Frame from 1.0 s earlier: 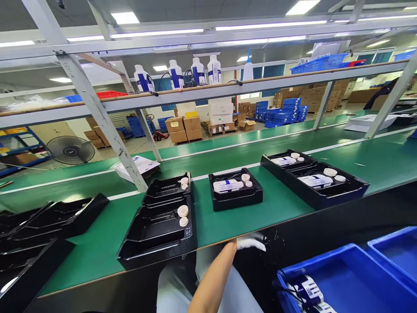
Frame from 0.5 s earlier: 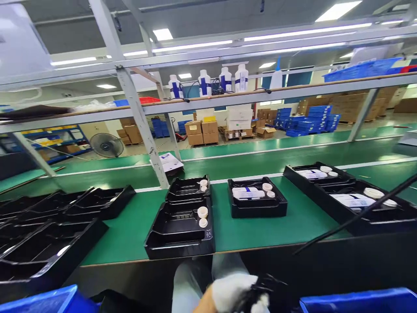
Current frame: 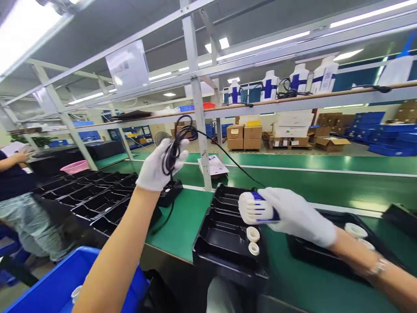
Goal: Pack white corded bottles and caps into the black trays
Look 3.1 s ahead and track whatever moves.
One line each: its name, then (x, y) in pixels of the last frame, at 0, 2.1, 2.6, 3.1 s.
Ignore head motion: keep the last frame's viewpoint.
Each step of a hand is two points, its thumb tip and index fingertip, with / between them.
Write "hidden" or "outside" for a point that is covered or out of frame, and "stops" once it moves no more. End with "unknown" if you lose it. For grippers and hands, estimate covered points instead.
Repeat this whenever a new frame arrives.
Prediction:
white and blue corded bottle: (259, 208) (229, 201) (229, 200) (230, 192)
black plastic tray: (339, 246) hidden (315, 209) (309, 179)
left hand: (169, 143)/(185, 142) (196, 193)/(196, 192) (191, 189)/(193, 188) (210, 174)/(212, 183)

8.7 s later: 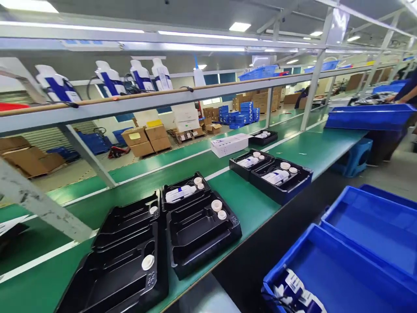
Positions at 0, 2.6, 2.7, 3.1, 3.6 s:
white and blue corded bottle: hidden outside outside (200, 243) (193, 219)

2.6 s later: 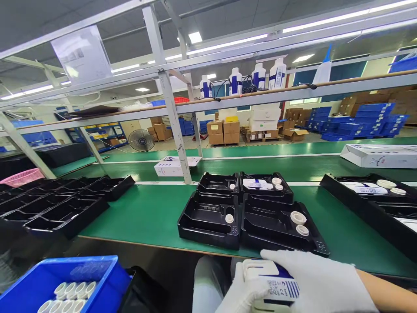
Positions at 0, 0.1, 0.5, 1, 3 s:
white and blue corded bottle: (268, 285) (272, 282) (318, 219) (301, 201) (265, 208)
left hand: (264, 279)/(268, 263) (252, 256)/(267, 261) unknown

